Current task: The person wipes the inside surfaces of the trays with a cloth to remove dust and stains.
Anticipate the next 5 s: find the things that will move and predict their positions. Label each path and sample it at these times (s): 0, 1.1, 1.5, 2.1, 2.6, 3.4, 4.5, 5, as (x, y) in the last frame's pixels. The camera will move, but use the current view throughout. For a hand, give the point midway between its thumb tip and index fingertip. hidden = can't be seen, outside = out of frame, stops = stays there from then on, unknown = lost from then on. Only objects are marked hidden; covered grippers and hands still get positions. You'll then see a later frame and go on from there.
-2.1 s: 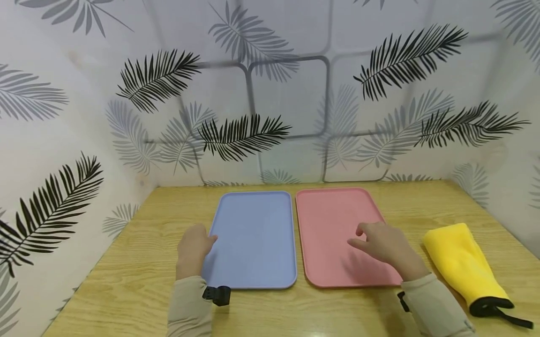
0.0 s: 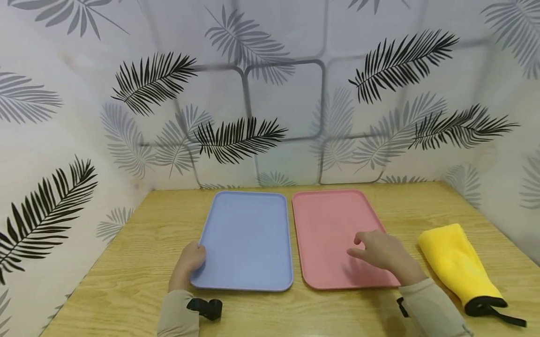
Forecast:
blue rectangular tray: (246, 238) (247, 232) (262, 226) (285, 224) (293, 226) (298, 228) stops
yellow cleaning cloth: (460, 268) (460, 268) (460, 268) (460, 268) (460, 268) (460, 268) (455, 263) (440, 241)
left hand: (210, 242) (212, 239) (227, 238) (246, 238) (253, 239) stops
right hand: (346, 244) (346, 249) (346, 251) (363, 255) (391, 251) (441, 265) (446, 269) (436, 248)

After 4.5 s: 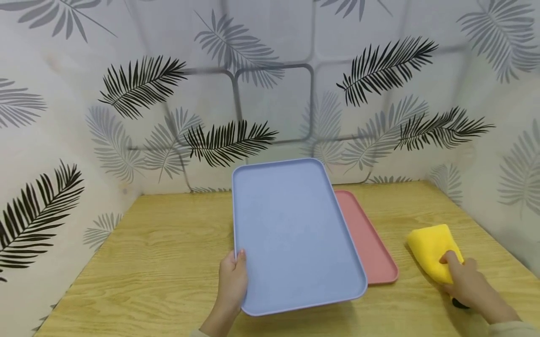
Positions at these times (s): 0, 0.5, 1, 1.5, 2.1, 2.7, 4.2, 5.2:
blue rectangular tray: (292, 231) (291, 231) (291, 234) (291, 237) (298, 241) (308, 245) (303, 245) (296, 243)
yellow cleaning cloth: (439, 257) (424, 237) (381, 209) (332, 185) (280, 184) (273, 188) (294, 187) (324, 188)
left hand: (250, 244) (248, 243) (248, 246) (249, 248) (256, 252) (262, 254) (261, 256) (255, 253)
right hand: (431, 264) (421, 245) (379, 218) (334, 199) (286, 196) (276, 201) (296, 199) (322, 197)

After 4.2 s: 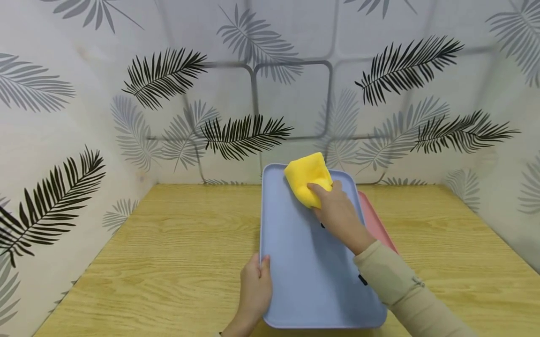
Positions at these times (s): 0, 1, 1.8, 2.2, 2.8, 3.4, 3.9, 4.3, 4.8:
yellow cleaning cloth: (310, 183) (340, 185) (325, 186) (307, 186) (289, 191) (292, 191) (303, 194) (321, 193) (340, 192)
right hand: (309, 196) (335, 195) (321, 196) (304, 198) (288, 205) (292, 206) (302, 208) (318, 205) (334, 203)

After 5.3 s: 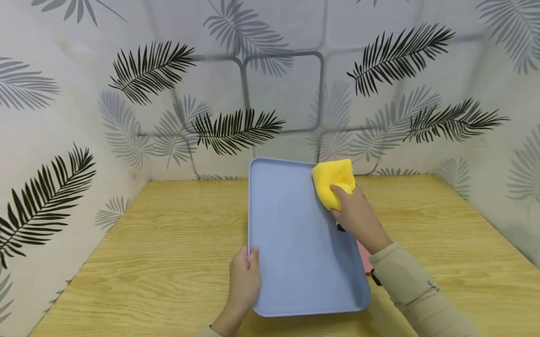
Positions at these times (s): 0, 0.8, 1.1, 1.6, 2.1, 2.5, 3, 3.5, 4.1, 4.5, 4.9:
yellow cleaning cloth: (335, 185) (306, 188) (287, 192) (280, 194) (283, 194) (297, 192) (314, 194) (332, 193) (327, 194) (310, 194) (298, 196)
right hand: (328, 196) (301, 199) (285, 206) (279, 210) (285, 210) (297, 208) (311, 207) (330, 204) (321, 205) (305, 206) (293, 209)

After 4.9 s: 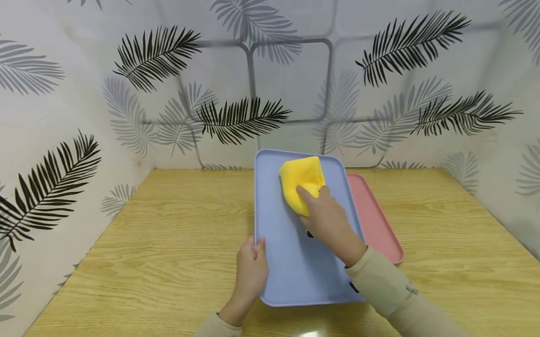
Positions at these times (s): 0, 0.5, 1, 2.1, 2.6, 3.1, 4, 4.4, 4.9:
blue rectangular tray: (308, 224) (316, 225) (313, 222) (300, 220) (298, 220) (302, 221) (308, 221) (303, 219) (295, 218)
yellow cleaning cloth: (304, 187) (285, 192) (284, 191) (337, 190) (324, 192) (292, 196) (282, 200) (297, 199) (330, 196)
right hand: (299, 200) (281, 206) (284, 207) (333, 202) (319, 205) (289, 210) (283, 216) (298, 215) (325, 210)

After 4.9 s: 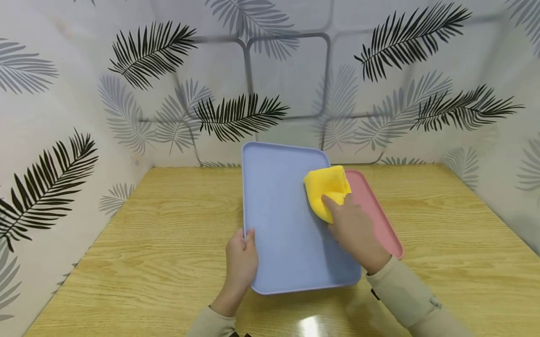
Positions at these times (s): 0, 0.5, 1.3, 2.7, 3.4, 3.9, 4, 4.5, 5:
blue rectangular tray: (293, 215) (291, 215) (299, 216) (288, 209) (284, 206) (290, 208) (292, 208) (297, 208) (296, 208)
yellow cleaning cloth: (328, 194) (326, 197) (276, 210) (331, 199) (323, 199) (292, 206) (285, 208) (272, 214) (273, 213)
right hand: (324, 207) (320, 210) (277, 223) (325, 213) (317, 213) (290, 220) (283, 223) (271, 229) (274, 229)

